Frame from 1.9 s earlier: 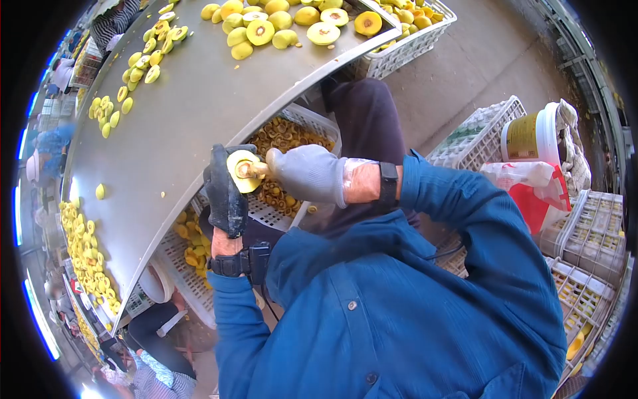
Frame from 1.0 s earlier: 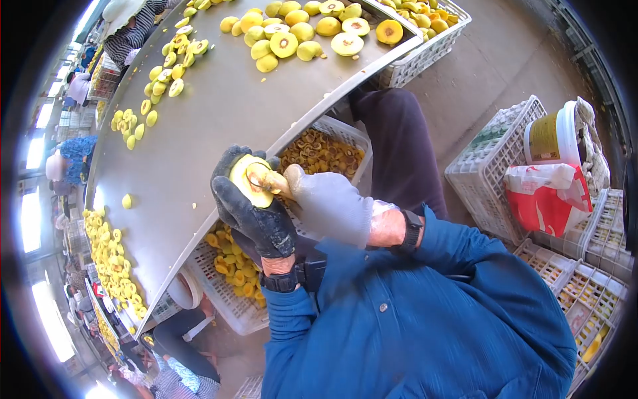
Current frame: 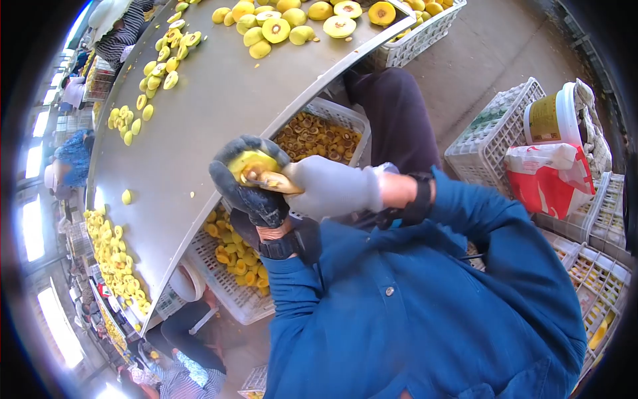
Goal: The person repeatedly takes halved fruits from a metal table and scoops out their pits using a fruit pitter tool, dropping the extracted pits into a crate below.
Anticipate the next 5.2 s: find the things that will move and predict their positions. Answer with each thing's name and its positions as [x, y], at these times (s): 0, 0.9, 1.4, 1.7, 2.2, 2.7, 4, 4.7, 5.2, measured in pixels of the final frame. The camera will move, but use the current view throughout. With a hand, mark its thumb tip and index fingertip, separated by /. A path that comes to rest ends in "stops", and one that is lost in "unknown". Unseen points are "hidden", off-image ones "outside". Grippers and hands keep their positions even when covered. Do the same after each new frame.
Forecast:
wooden-handled fruit pitter: [276, 183] [298, 185] [313, 145] [333, 159] [333, 150] [317, 116] [280, 62] [260, 144] [270, 149]
yellow peach half: [252, 166] [233, 234] hidden hidden hidden hidden hidden hidden hidden
yellow peach half: [246, 24] [246, 24] [246, 24] [246, 24] [243, 49] [234, 88] [236, 122] [235, 146] [241, 146]
yellow peach half: [253, 37] [253, 37] [253, 37] [253, 37] [257, 59] [259, 106] stops
yellow peach half: [259, 49] [259, 49] [259, 49] [259, 49] [266, 72] [275, 111] stops
left hand: [210, 171]/[244, 145] [214, 238]/[220, 223] [199, 268]/[197, 265] [235, 65]/[222, 48] [252, 50]/[248, 40] [233, 85]/[227, 78] [211, 122]/[235, 103] [195, 150]/[230, 121] [208, 144]/[231, 120]
right hand: [288, 203]/[296, 196] [299, 186]/[302, 183] [312, 161]/[317, 156] [334, 170]/[338, 164] [333, 162]/[336, 158] [309, 128]/[311, 128] [288, 75]/[292, 64] [275, 155]/[275, 138] [287, 165]/[290, 148]

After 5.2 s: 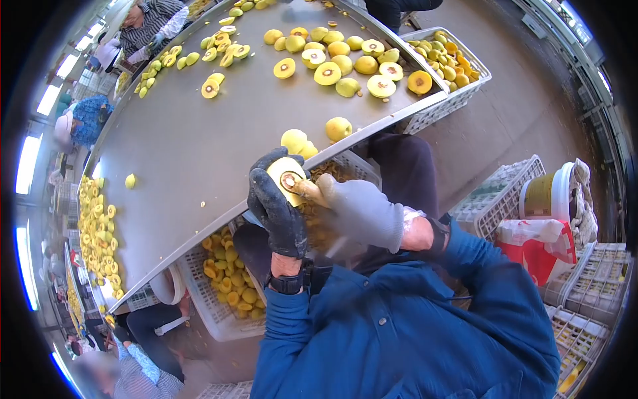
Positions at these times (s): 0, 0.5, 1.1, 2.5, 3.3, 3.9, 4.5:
wooden-handled fruit pitter: [310, 191] [319, 209] [316, 220] [338, 216] [304, 189] [303, 196] [311, 195]
yellow peach half: [286, 181] [298, 187] [302, 200] hidden hidden hidden hidden
yellow peach half: [294, 141] [294, 141] [294, 141] [294, 141] [285, 181] [287, 188] [296, 187]
left hand: [261, 171]/[284, 154] [277, 174]/[294, 158] [266, 175]/[303, 169] [262, 160]/[242, 145] [271, 170]/[281, 155] [276, 178]/[279, 167] [285, 185]/[287, 164]
right hand: [322, 208]/[328, 194] [321, 230]/[320, 216] [319, 236]/[321, 226] [340, 223]/[343, 213] [310, 210]/[318, 195] [313, 216]/[318, 201] [316, 218]/[324, 202]

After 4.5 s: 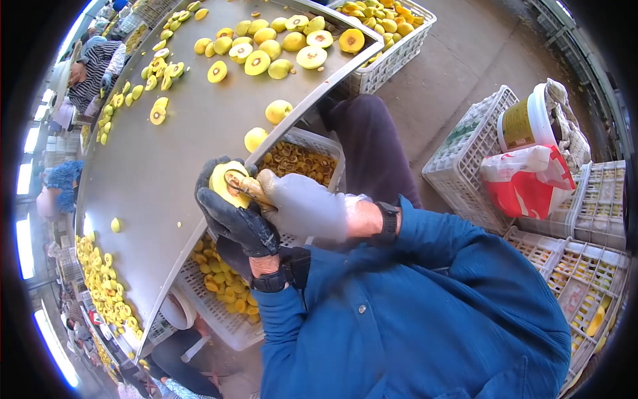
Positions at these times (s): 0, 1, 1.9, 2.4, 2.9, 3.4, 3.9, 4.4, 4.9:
wooden-handled fruit pitter: [251, 187] [264, 219] [304, 187] [309, 193] [281, 155] [264, 183] [262, 196] [259, 221] [287, 197]
yellow peach half: [230, 184] [238, 201] [195, 276] hidden hidden hidden hidden hidden hidden
yellow peach half: [256, 140] [256, 140] [256, 140] [253, 128] [235, 143] [240, 180] [235, 187] [239, 200] [213, 204]
left hand: [213, 185]/[216, 164] [195, 205]/[235, 178] [180, 278]/[181, 267] [256, 138]/[249, 118] [233, 135]/[236, 122] [224, 188]/[241, 171] [201, 181]/[232, 163] [195, 195]/[243, 173] [178, 212]/[205, 185]
right hand: [263, 208]/[267, 189] [276, 240]/[278, 238] [307, 195]/[307, 185] [312, 199]/[318, 192] [284, 174]/[289, 158] [280, 197]/[281, 182] [272, 214]/[272, 201] [262, 240]/[266, 245] [294, 209]/[298, 196]

